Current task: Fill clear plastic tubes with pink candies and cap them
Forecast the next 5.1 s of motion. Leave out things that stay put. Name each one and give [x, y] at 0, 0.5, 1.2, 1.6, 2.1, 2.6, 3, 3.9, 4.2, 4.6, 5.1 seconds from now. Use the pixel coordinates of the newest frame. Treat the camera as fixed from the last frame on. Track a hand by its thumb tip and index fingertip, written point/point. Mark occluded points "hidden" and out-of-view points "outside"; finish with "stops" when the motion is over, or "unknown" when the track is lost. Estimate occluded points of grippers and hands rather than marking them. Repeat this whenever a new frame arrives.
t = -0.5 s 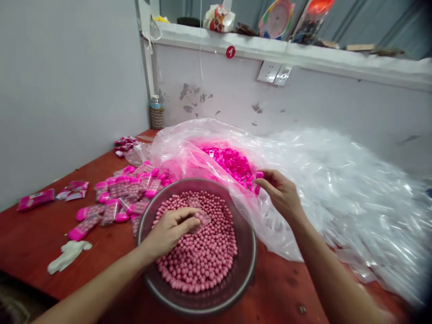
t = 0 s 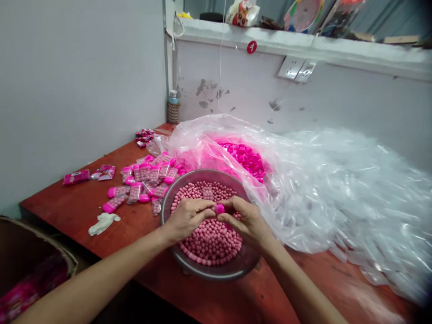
clear tube of pink candies: [211, 212] [212, 210] [208, 216] [207, 198] [163, 161] hidden hidden hidden hidden hidden hidden
pink plastic cap: [219, 209] [221, 205] [216, 211] [214, 191] [166, 152] hidden hidden hidden hidden hidden hidden
clear tube of pink candies: [208, 193] [208, 193] [208, 193] [208, 194] [207, 195] [207, 191] [204, 193] [218, 205] [217, 204] [216, 202] [214, 198]
left hand: [217, 212]/[223, 212] [215, 206]/[223, 203] [214, 211]/[221, 208] [209, 196]/[216, 187] [164, 156]/[165, 152] [201, 194]/[204, 185] [201, 200]/[208, 193] [223, 204]/[225, 204] [225, 199]/[226, 202] [222, 197]/[224, 199] [221, 195]/[222, 198]
right hand: [221, 215]/[219, 209] [227, 217]/[223, 203] [217, 212]/[213, 206] [222, 185]/[213, 183] [211, 195]/[211, 188] [210, 197]/[211, 190] [203, 199]/[204, 192] [237, 216]/[238, 211] [257, 162]/[254, 162] [241, 157]/[242, 157] [247, 154]/[246, 156]

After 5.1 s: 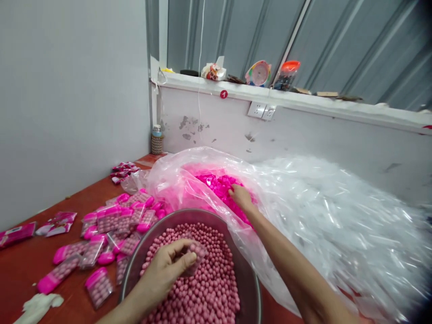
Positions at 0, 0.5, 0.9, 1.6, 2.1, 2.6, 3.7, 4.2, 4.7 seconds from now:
clear tube of pink candies: [194, 257] [193, 262] [193, 276] [196, 258] [190, 259] hidden hidden hidden hidden
pink plastic cap: hidden [200, 244] [198, 264] [201, 244] [192, 242] hidden hidden hidden hidden
clear tube of pink candies: hidden hidden [183, 247] hidden hidden hidden [196, 258] [188, 243] [187, 244]
left hand: [200, 255]/[203, 256] [201, 262]/[207, 262] [194, 274]/[199, 286] [197, 255]/[202, 256] [197, 258]/[199, 251] [143, 205]/[141, 190] [196, 260]/[202, 259] [189, 240]/[193, 233] [190, 241]/[193, 241]
right hand: [230, 188]/[230, 189] [208, 260]/[197, 243] [208, 279]/[195, 262] [197, 278]/[201, 233] [188, 272]/[194, 232] [190, 246]/[191, 233] [201, 266]/[201, 259] [230, 199]/[228, 199] unknown

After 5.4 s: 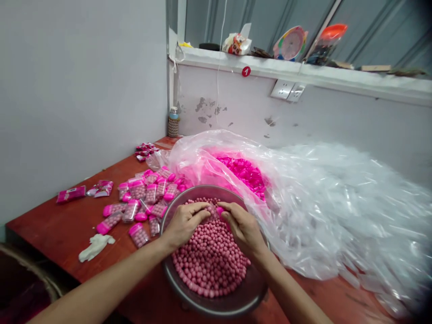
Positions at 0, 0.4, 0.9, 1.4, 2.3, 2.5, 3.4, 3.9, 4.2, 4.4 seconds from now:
clear tube of pink candies: [212, 212] [209, 213] [209, 220] [210, 219] [209, 223] [211, 233] hidden hidden hidden hidden
pink plastic cap: [220, 212] [215, 207] [213, 215] [213, 213] [216, 219] [219, 234] hidden hidden hidden hidden
left hand: [210, 212]/[216, 208] [210, 212]/[217, 207] [210, 219]/[216, 220] [212, 217]/[217, 217] [210, 218]/[219, 212] [213, 220]/[219, 222] unknown
right hand: [225, 212]/[217, 204] [219, 211]/[213, 203] [218, 222]/[210, 214] [219, 219]/[213, 205] [219, 212]/[210, 215] [214, 215]/[211, 219] [349, 268]/[348, 259] [350, 273]/[344, 268] [329, 251]/[333, 246] [326, 275]/[327, 259]

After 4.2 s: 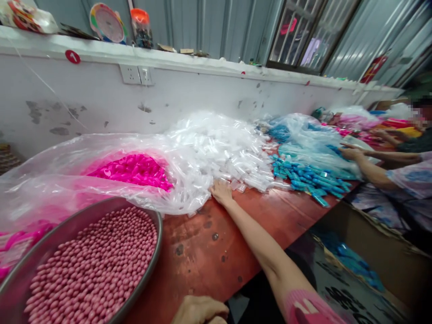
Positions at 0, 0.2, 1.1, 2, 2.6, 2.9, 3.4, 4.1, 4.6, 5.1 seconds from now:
bunch of clear plastic tubes: hidden [215, 199] [216, 237] [212, 238] [205, 244] [186, 246] [203, 242] [206, 244] [215, 259] [214, 250]
right hand: [210, 186]/[213, 180] [212, 201]/[212, 191] [212, 239]/[211, 237] [242, 239]/[235, 224] [211, 245]/[208, 244] [202, 219]/[206, 211] [216, 246]/[208, 230] [220, 248]/[218, 237] [212, 288]/[207, 233] [207, 265]/[210, 244]

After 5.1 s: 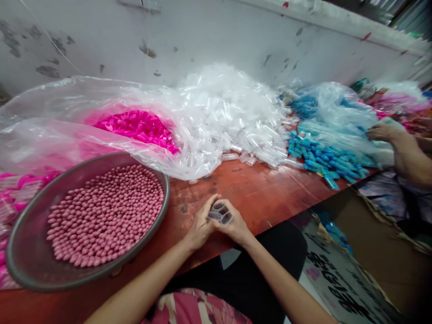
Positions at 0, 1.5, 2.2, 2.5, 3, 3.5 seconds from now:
bunch of clear plastic tubes: [219, 213] [223, 207] [206, 207] [123, 200] [91, 225] [66, 227]
left hand: [218, 222]/[219, 195] [206, 199]/[207, 189] [189, 228]/[187, 193] [44, 267]/[36, 220] [12, 254]/[14, 226] [15, 254]/[9, 228]
right hand: [211, 225]/[215, 207] [217, 215]/[218, 197] [196, 221]/[199, 185] [129, 208]/[111, 188] [99, 231]/[87, 225] [58, 253]/[57, 210]

